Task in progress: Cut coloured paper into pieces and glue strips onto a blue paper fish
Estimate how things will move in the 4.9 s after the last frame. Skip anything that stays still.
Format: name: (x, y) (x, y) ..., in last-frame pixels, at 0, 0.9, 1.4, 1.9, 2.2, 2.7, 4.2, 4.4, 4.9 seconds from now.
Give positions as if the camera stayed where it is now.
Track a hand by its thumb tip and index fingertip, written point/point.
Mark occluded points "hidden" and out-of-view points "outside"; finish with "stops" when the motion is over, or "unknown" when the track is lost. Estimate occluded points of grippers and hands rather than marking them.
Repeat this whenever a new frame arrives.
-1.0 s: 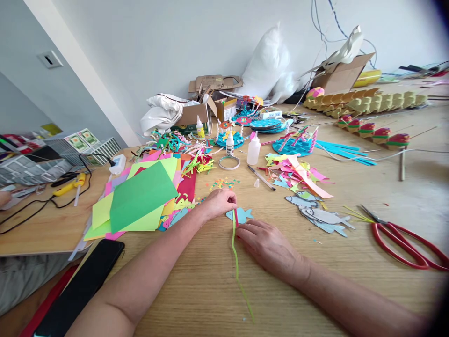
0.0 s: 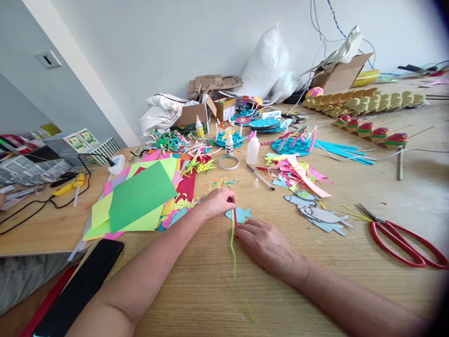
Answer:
long lime green paper strip: (235, 265) (236, 265) (235, 265) (236, 264) (236, 264) (235, 263) (254, 272) stops
red paper strip: (236, 220) (236, 220) (236, 220) (235, 228) (235, 228) (235, 226) (242, 232) (241, 230) (240, 228)
left hand: (234, 205)/(235, 208) (233, 206)/(234, 206) (233, 204)/(234, 208) (234, 205)/(234, 208) (230, 201)/(232, 204) (214, 221)/(230, 214) (235, 238)/(245, 229) (234, 236)/(245, 228) (219, 222)/(238, 219)
right hand: (238, 237)/(238, 242) (239, 239)/(239, 245) (246, 248)/(241, 255) (239, 215)/(235, 223) (239, 214)/(236, 222) (243, 205)/(238, 209) (240, 211)/(236, 217) (237, 203)/(233, 207) (252, 232)/(241, 233)

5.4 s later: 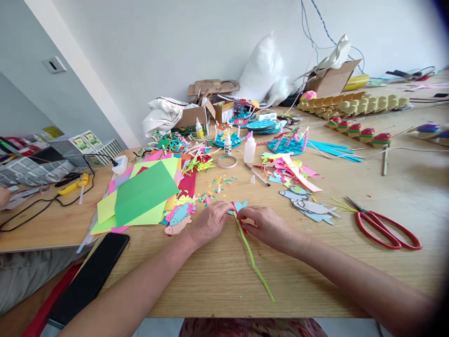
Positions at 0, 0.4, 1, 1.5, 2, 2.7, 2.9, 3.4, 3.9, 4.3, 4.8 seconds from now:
long lime green paper strip: (251, 256) (251, 255) (259, 243) (259, 244) (261, 239) (263, 233) (269, 236) (265, 230) (265, 228) (271, 227) (265, 225)
left hand: (226, 213)/(239, 211) (225, 213)/(239, 212) (227, 218)/(244, 216) (231, 221)/(243, 218) (232, 223)/(243, 221) (232, 223)/(243, 219) (231, 223)/(242, 220) (225, 218)/(239, 214) stops
right hand: (246, 222)/(239, 224) (244, 226)/(237, 228) (247, 220)/(241, 225) (247, 220)/(242, 225) (248, 217)/(246, 224) (251, 214)/(249, 219) (254, 219)/(254, 226) (244, 221)/(247, 226) (242, 220)/(246, 224) (243, 219)/(249, 222) (243, 220)/(245, 220)

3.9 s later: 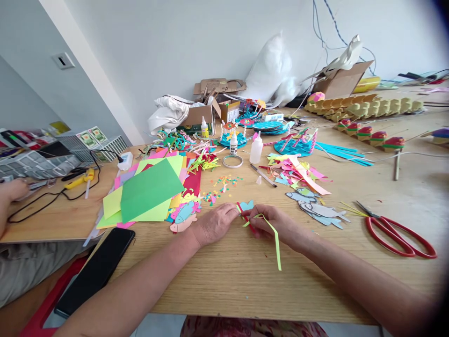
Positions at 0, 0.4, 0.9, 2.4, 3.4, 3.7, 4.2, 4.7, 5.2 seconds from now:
long lime green paper strip: (274, 229) (280, 228) (273, 226) (280, 237) (266, 237) stops
left hand: (231, 218)/(243, 215) (232, 218)/(245, 214) (232, 218)/(244, 214) (271, 213)/(261, 218) (244, 202)/(243, 204) (242, 201)/(241, 203) stops
right hand: (249, 220)/(253, 224) (250, 219)/(256, 223) (250, 220)/(253, 220) (285, 228)/(273, 228) (259, 228)/(255, 229) (257, 228)/(253, 228) stops

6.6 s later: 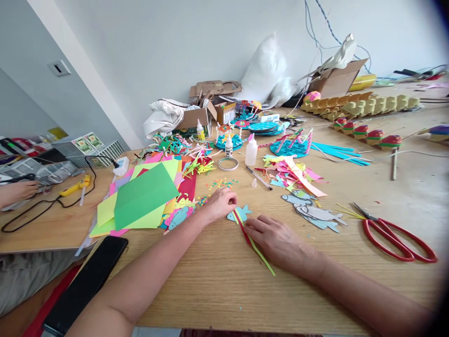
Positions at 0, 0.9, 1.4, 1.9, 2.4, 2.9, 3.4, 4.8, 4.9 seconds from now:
long lime green paper strip: (255, 245) (252, 248) (251, 245) (251, 244) (250, 244) (250, 244) (251, 244) (263, 246) (264, 242)
left hand: (233, 204)/(235, 207) (243, 239)/(250, 235) (244, 242)/(250, 239) (244, 244)/(249, 239) (243, 244)/(249, 239) (244, 244)/(249, 239) (243, 244)/(249, 239) (231, 214)/(243, 219) (231, 217)/(244, 220)
right hand: (251, 237)/(246, 236) (246, 211)/(242, 217) (243, 211)/(238, 217) (239, 203)/(235, 208) (239, 207)/(237, 212) (239, 208)/(237, 212) (236, 205)/(234, 211) (265, 244)/(260, 249) (268, 243)/(261, 247)

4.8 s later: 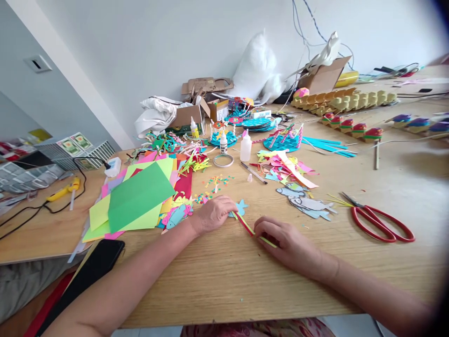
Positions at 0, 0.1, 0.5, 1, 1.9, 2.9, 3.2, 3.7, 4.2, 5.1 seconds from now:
long lime green paper strip: (262, 238) (263, 233) (263, 228) stops
red paper strip: (246, 225) (247, 224) (247, 223) (242, 217) (245, 218) (256, 206) (248, 207) (245, 205) (239, 207) (239, 210)
left hand: (229, 210)/(240, 214) (228, 212)/(241, 215) (228, 212)/(242, 214) (228, 211)/(241, 214) (232, 218)/(241, 218) (231, 208)/(239, 208) (247, 199)/(245, 216) (247, 199)/(236, 204) (235, 201)/(233, 203) (233, 201)/(232, 204)
right hand: (262, 236)/(258, 241) (265, 235)/(259, 240) (269, 227)/(263, 231) (253, 226)/(252, 232) (252, 220)/(251, 226) (259, 206)/(260, 211) (255, 207)/(252, 212) (255, 207)/(250, 209) (250, 213)/(249, 217) (249, 218)/(247, 218)

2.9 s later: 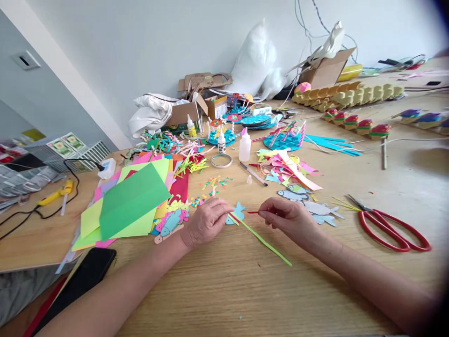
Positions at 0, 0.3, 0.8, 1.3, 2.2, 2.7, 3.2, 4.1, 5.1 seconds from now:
long lime green paper strip: (264, 241) (264, 241) (264, 241) (264, 241) (264, 241) (264, 241) (264, 241) (264, 241) (246, 259)
red paper strip: (255, 213) (247, 215) (244, 211) (238, 212) stops
left hand: (229, 214)/(237, 214) (246, 206)/(243, 223) (245, 205)/(234, 209) (233, 205)/(231, 208) (231, 205)/(230, 208) (230, 205)/(230, 208) (229, 205)/(230, 209) (224, 203)/(228, 205) (230, 227)/(240, 223)
right hand: (258, 212)/(259, 217) (254, 215)/(251, 219) (255, 213)/(249, 215) (249, 219)/(248, 222) (248, 223)/(246, 224) (248, 223)/(246, 224) (248, 223)/(247, 225) (256, 217)/(247, 220) (244, 209)/(240, 214)

